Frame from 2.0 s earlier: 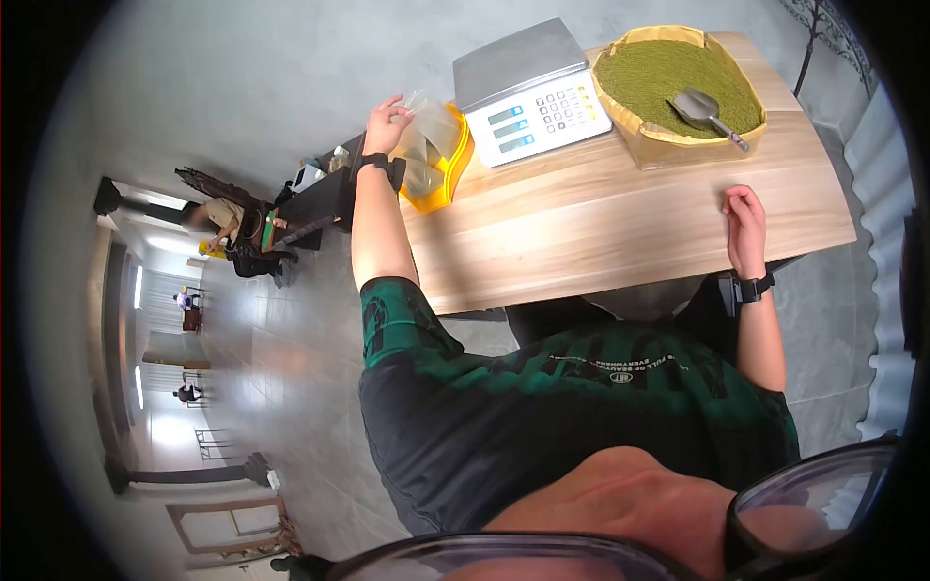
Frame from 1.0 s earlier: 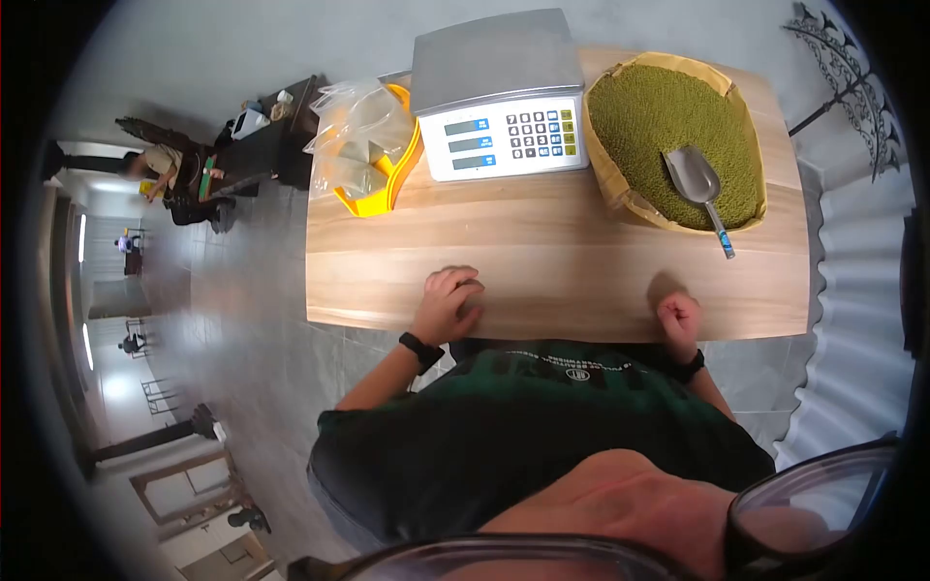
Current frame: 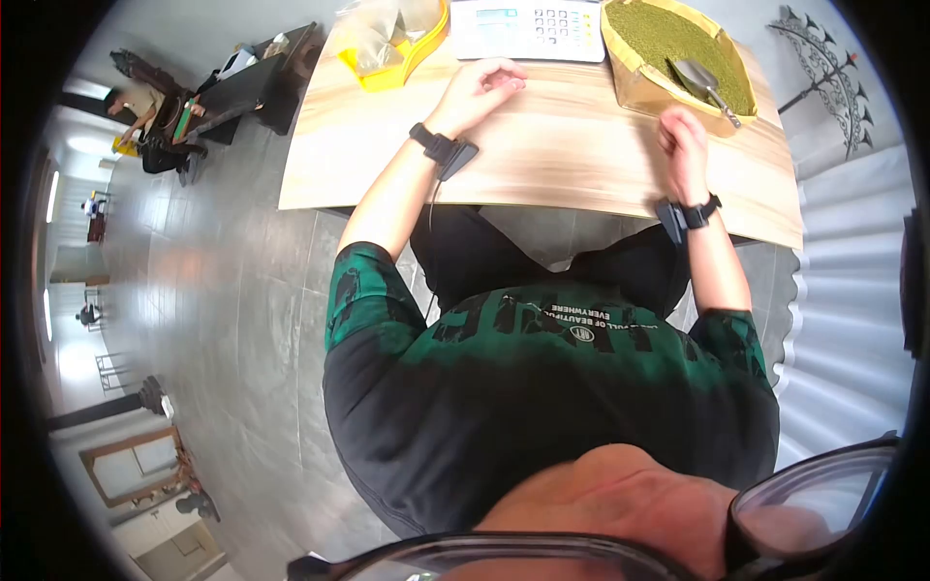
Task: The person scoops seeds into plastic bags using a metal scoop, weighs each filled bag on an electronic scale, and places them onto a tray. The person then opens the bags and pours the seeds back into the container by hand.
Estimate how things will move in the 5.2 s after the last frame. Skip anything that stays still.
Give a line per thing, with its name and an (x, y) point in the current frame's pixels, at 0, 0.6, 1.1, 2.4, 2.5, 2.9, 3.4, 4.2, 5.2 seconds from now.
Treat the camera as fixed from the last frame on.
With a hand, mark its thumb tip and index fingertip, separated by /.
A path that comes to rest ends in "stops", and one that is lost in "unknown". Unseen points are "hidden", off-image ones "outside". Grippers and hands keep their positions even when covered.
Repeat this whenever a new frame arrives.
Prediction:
clear plastic seed bag: (418, 15) (418, 15) (418, 15) outside (438, 2) (550, 43) (573, 45) (715, 30) (693, 26)
left hand: (518, 86)/(524, 80) (541, 81)/(547, 82) (542, 91)/(548, 96) outside outside (574, 12)/(574, 19) (529, 57)/(534, 67) (542, 72)/(544, 83) (544, 75)/(545, 85)
right hand: (664, 115)/(662, 121) (561, 58)/(559, 63) (559, 72)/(559, 76) (566, 62)/(558, 73) (565, 53)/(538, 66) (590, 49)/(558, 45) (599, 46)/(565, 42) (744, 27)/(741, 32) (703, 5)/outside

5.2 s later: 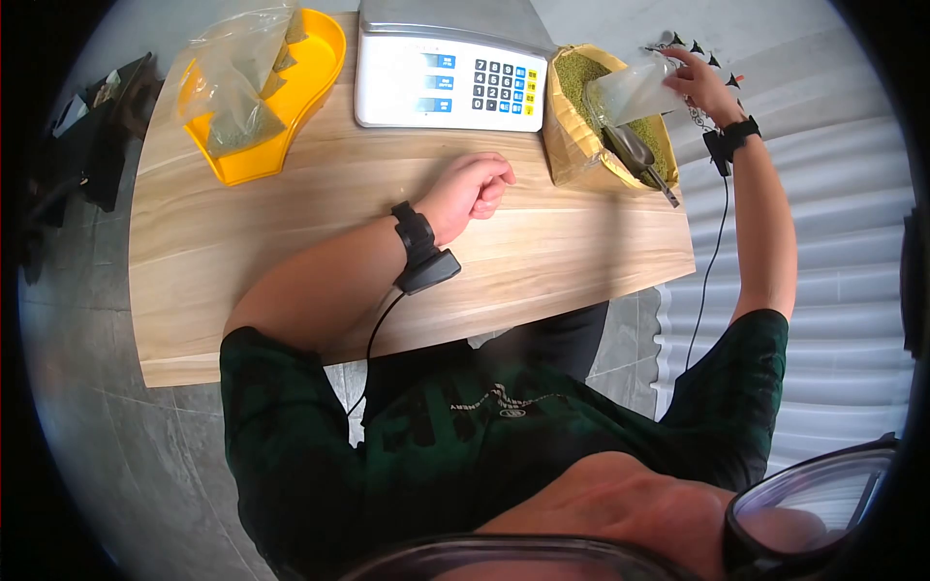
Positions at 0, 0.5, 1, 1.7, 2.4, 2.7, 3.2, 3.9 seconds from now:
clear plastic seed bag: (635, 92) (653, 90) (654, 95) (671, 98) (510, 171) (455, 236) (438, 275) (277, 294)
left hand: (503, 165)/(505, 181) (503, 168)/(506, 183) (505, 170)/(507, 184) (509, 173)/(514, 188) (481, 172)/(477, 147) (423, 255)/(431, 238) (397, 288)/(398, 263) (305, 328)/(253, 275)
right hand: (667, 81)/(662, 56) (691, 77)/(691, 64) (686, 79)/(688, 82) (708, 91)/(710, 98) (567, 188)/(540, 171) (519, 208)/(499, 221) (502, 249)/(503, 261) (507, 223)/(509, 233)

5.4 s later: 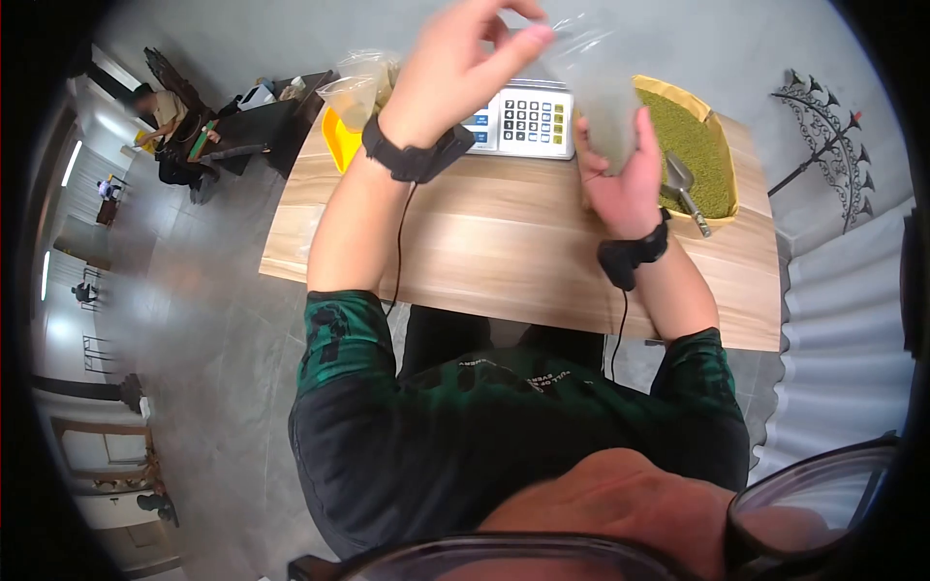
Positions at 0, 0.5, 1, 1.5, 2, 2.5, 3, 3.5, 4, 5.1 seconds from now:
clear plastic seed bag: (603, 94) (748, 100) (702, 114) (679, 146) (673, 128) (677, 118) (670, 115) (671, 116) (669, 122) (688, 98)
left hand: (543, 48)/(533, 36) (529, 160)/(534, 179) (523, 156)/(531, 176) (526, 158)/(533, 178) (526, 157)/(533, 177) (525, 158)/(532, 178) (525, 158)/(532, 177) (526, 159)/(533, 177) stops
right hand: (644, 113)/(605, 99) (791, 122)/(791, 113) (736, 110)/(742, 100) (706, 129)/(722, 108) (739, 124)/(739, 100) (742, 120)/(745, 103) (728, 124)/(729, 110) (733, 121)/(733, 108) (736, 133)/(738, 122) (755, 118)/(752, 112)

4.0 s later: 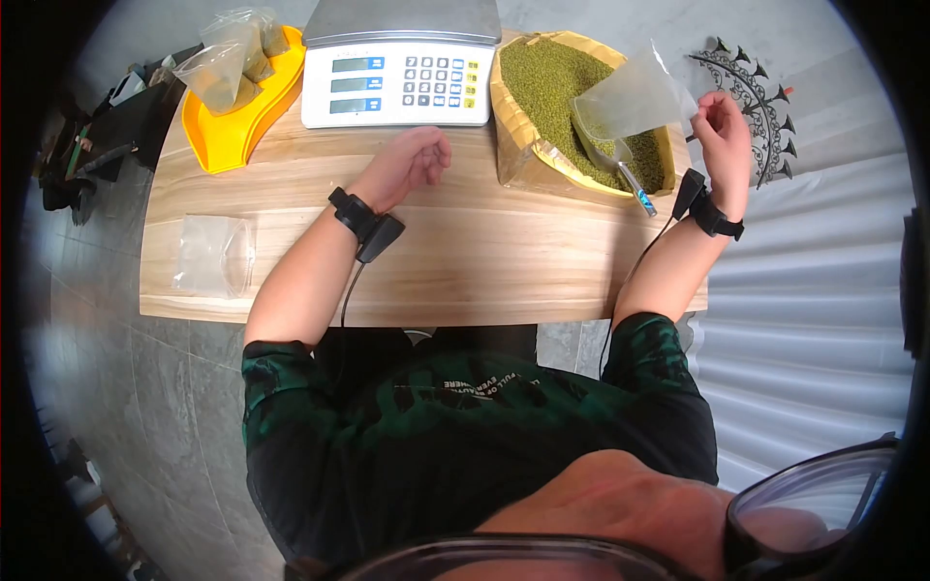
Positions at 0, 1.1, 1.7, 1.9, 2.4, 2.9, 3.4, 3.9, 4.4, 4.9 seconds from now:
clear plastic seed bag: (634, 97) (666, 76) (405, 192) (355, 220) (215, 242) stops
clear plastic seed bag: (212, 78) (212, 78) (212, 78) (212, 78) (212, 78) (212, 78) (221, 69) (244, 83) (522, 86) (710, 65)
left hand: (436, 131)/(443, 152) (441, 136)/(452, 148) (339, 223)/(344, 213) (271, 245)/(273, 242) (176, 250)/(170, 250) (211, 90)/(199, 65) (197, 89)/(203, 68) (238, 27)/(235, 32) (515, 48)/(530, 49) (447, 137)/(467, 147)
right hand: (695, 112)/(699, 102) (726, 105)/(721, 97) (527, 193)/(511, 179) (472, 232)/(449, 216) (437, 218)/(425, 215) (441, 210)/(430, 213) (441, 211)/(431, 214) (435, 197)/(416, 206) (555, 110)/(492, 93) (743, 111)/(716, 78)

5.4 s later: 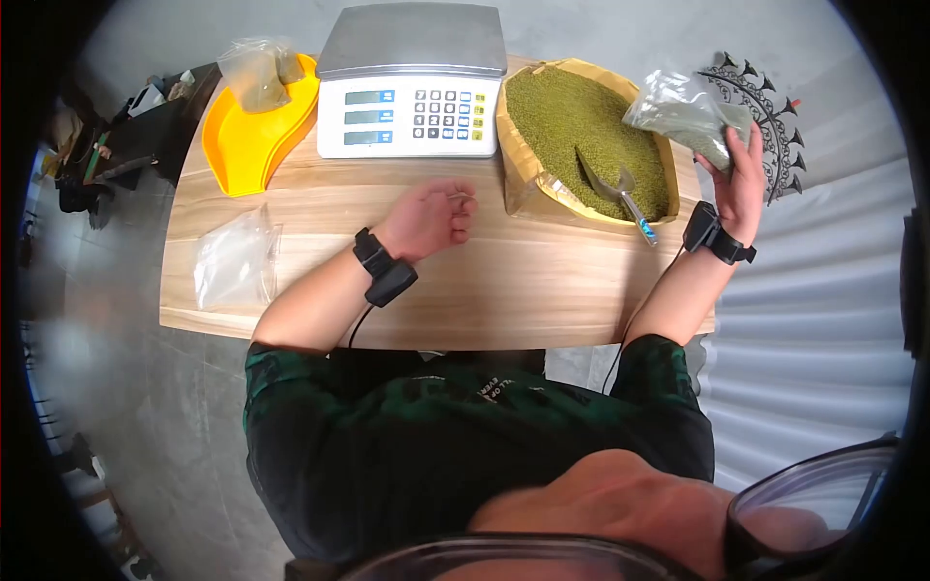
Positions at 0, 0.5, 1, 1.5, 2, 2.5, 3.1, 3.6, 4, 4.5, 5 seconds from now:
clear plastic seed bag: (687, 115) (647, 139) (652, 135) (656, 133) (661, 139) (689, 117) (516, 119) (408, 178) (387, 213) (379, 215) (392, 216)
left hand: (451, 183)/(467, 192) (452, 185)/(467, 194) (453, 184)/(468, 194) (453, 183)/(466, 192) (452, 184)/(467, 192) (453, 185)/(468, 195) (471, 231)/(487, 163) (359, 193)/(378, 157) (345, 223)/(360, 184) (304, 222)/(339, 191) (307, 216)/(342, 180)
right hand: (733, 128)/(738, 112) (672, 124)/(686, 103) (694, 129)/(705, 101) (692, 139)/(708, 102) (698, 125)/(710, 104) (744, 128)/(751, 131) (613, 149)/(616, 159) (488, 172)/(464, 158) (467, 188)/(449, 190) (457, 204)/(452, 209) (432, 265)/(421, 271)

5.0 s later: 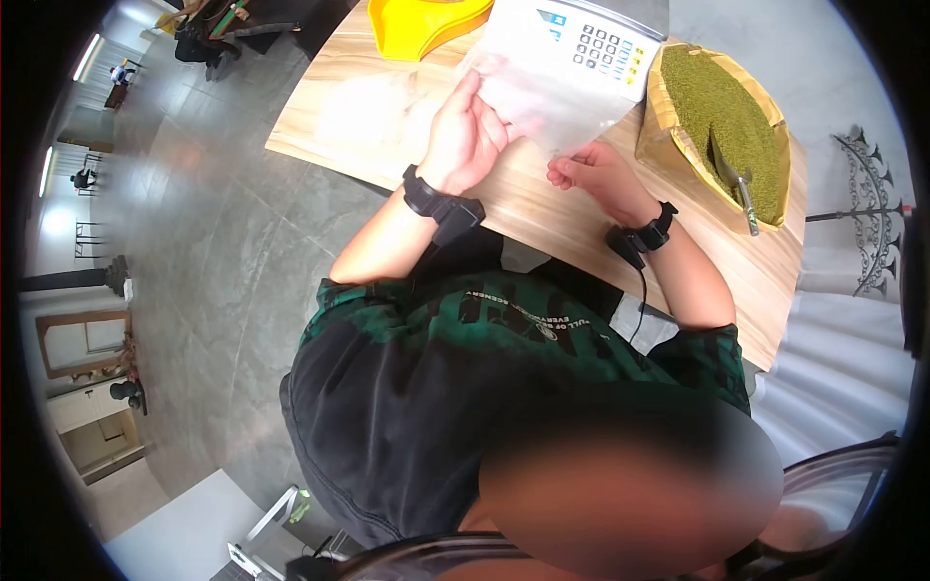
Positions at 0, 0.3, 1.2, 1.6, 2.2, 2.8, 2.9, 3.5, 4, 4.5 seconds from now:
clear plastic seed bag: (545, 102) (543, 111) (374, 105) stops
clear plastic seed bag: outside outside outside outside outside outside outside (765, 84) (844, 164) (785, 128)
left hand: (470, 71)/(510, 58) (473, 75)/(512, 63) (383, 127)/(383, 90) (375, 74)/(375, 60) outside outside outside (766, 16)/outside (622, 128)/(622, 150) (614, 118)/(618, 143)
right hand: (561, 164)/(548, 167) (599, 119)/(575, 114) (589, 130)/(572, 138) (590, 129)/(575, 137) (591, 132)/(576, 136) (610, 112)/(577, 101) (629, 103)/(593, 87) (808, 137)/(777, 93) (871, 197)/(861, 185) (819, 136)/(815, 131)

